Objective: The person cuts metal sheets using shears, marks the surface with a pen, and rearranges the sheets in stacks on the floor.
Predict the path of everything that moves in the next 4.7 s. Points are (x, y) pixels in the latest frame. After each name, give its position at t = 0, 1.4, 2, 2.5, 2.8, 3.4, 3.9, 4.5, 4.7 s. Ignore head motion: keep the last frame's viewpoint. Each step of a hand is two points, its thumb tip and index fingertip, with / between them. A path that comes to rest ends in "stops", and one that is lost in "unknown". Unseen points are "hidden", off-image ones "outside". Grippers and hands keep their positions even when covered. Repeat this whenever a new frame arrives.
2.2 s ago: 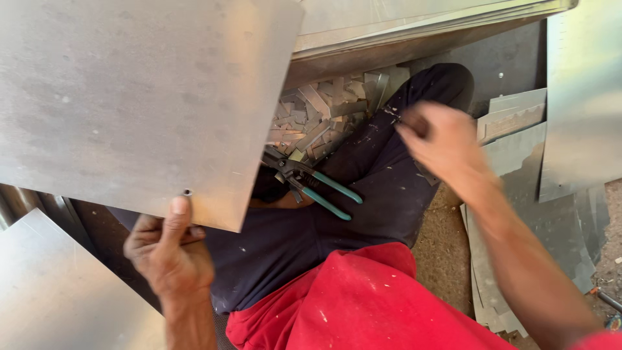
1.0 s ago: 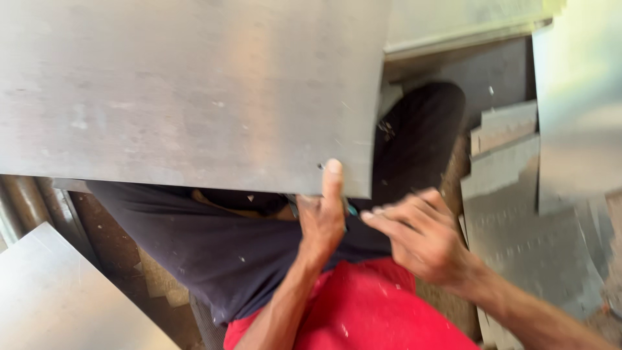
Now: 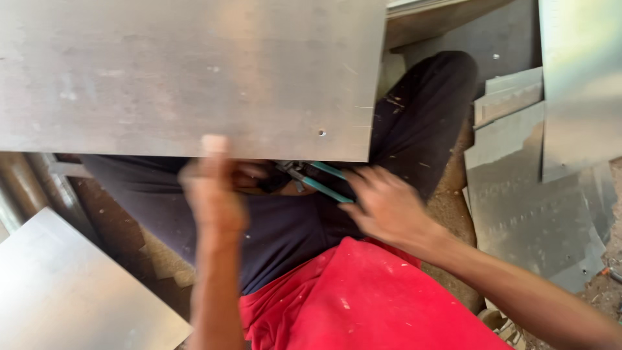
large metal sheet with punched hole and notched corner: (185, 73) (332, 71) (242, 126) (202, 161) (202, 159) (192, 154) (196, 151) (189, 184) (184, 197)
teal-handled metal shears: (311, 177) (437, 182) (377, 223) (282, 251) (270, 256) (256, 249) (338, 241) (262, 261) (250, 268)
rectangular metal offcut: hidden hidden hidden hidden hidden (284, 207) (269, 203) (129, 212) (129, 212)
left hand: (237, 144)/(251, 159) (420, 131)/(418, 129) (220, 182)/(223, 197) (238, 238)/(246, 239) (243, 239)/(248, 241) (263, 239)/(267, 243) (245, 232)/(229, 230) (209, 265)/(204, 242) (205, 274)/(201, 249)
right hand: (349, 209)/(355, 179) (435, 237)/(424, 229) (417, 256)/(399, 233) (366, 250)/(338, 234) (353, 250)/(341, 240) (338, 241)/(333, 233) (394, 230)/(384, 225) (363, 218)/(337, 212) (353, 204)/(331, 202)

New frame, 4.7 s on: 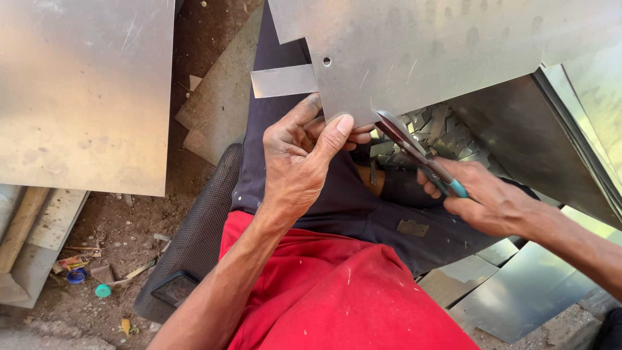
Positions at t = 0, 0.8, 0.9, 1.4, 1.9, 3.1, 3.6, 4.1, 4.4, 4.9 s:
large metal sheet with punched hole and notched corner: (408, 44) (527, 19) (564, 51) (591, 99) (580, 79) outside outside outside outside hidden
teal-handled metal shears: (420, 157) (459, 218) (461, 233) (482, 228) (486, 218) (416, 212) (403, 208) (399, 220) stops
large metal sheet with ring dimple: (595, 87) (595, 87) (595, 87) (595, 87) (595, 87) (595, 87) (595, 87) (550, 82) (549, 81) (528, 17)
left hand: (346, 119)/(352, 98) (481, 159)/(475, 158) (511, 180)/(508, 179) (526, 191)/(522, 191) (512, 188)/(510, 182) (471, 122)/(460, 110) outside/(396, 1) outside outside (482, 133)/(466, 147)
right hand: (451, 203)/(426, 183) (428, 268)/(417, 234) (421, 271)/(416, 230) (439, 255)/(446, 222) (440, 238)/(436, 228) (417, 251)/(413, 241) (382, 229)/(382, 221) (467, 179)/(458, 162) (484, 237)/(484, 233) (529, 287)/(522, 284)

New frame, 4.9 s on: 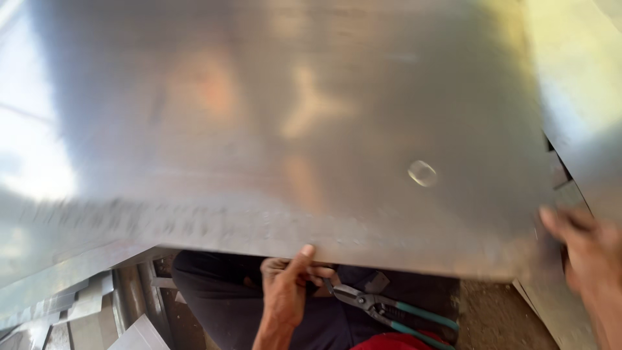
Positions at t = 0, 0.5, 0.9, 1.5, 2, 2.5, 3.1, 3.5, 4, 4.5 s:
small flat metal marking tool: (377, 283) (377, 283) (377, 283) (377, 283) (377, 283) (377, 283) (377, 283) (377, 283) (377, 283) (414, 285)
large metal sheet with ring dimple: (292, 126) (242, 91) (257, 77) (344, 77) (344, 77) (344, 77) (344, 77) (344, 77) hidden hidden
large shiny metal sheet with corner hole: (583, 78) (583, 78) (583, 78) (583, 78) (591, 177) outside outside (400, 111) (319, 156) (313, 168)
left hand: (309, 246)/(314, 262) (278, 183)/(264, 171) (280, 147)/(266, 118) (293, 134)/(284, 110) (466, 265)/(468, 251) (509, 170)/(492, 180) (586, 159)/(563, 186) (393, 181)/(387, 210) (277, 219)/(287, 236) (415, 223)/(448, 184)
right hand: (545, 215)/(548, 211) (445, 87)/(458, 52) (452, 117)/(470, 80) (487, 125)/(503, 101) outside outside outside/(530, 348) (530, 273)/(524, 271) (499, 178)/(508, 181) (386, 293)/(376, 284)

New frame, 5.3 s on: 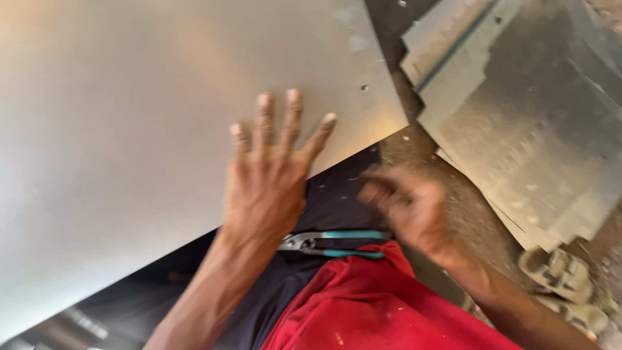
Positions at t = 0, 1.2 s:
small flat metal marking tool: (381, 187) (400, 123)
large shiny metal sheet with corner hole: (175, 122) (201, 134)
left hand: (282, 176)/(322, 118) (299, 169)/(331, 121)
right hand: (362, 195)/(362, 180) (402, 136)/(405, 123)

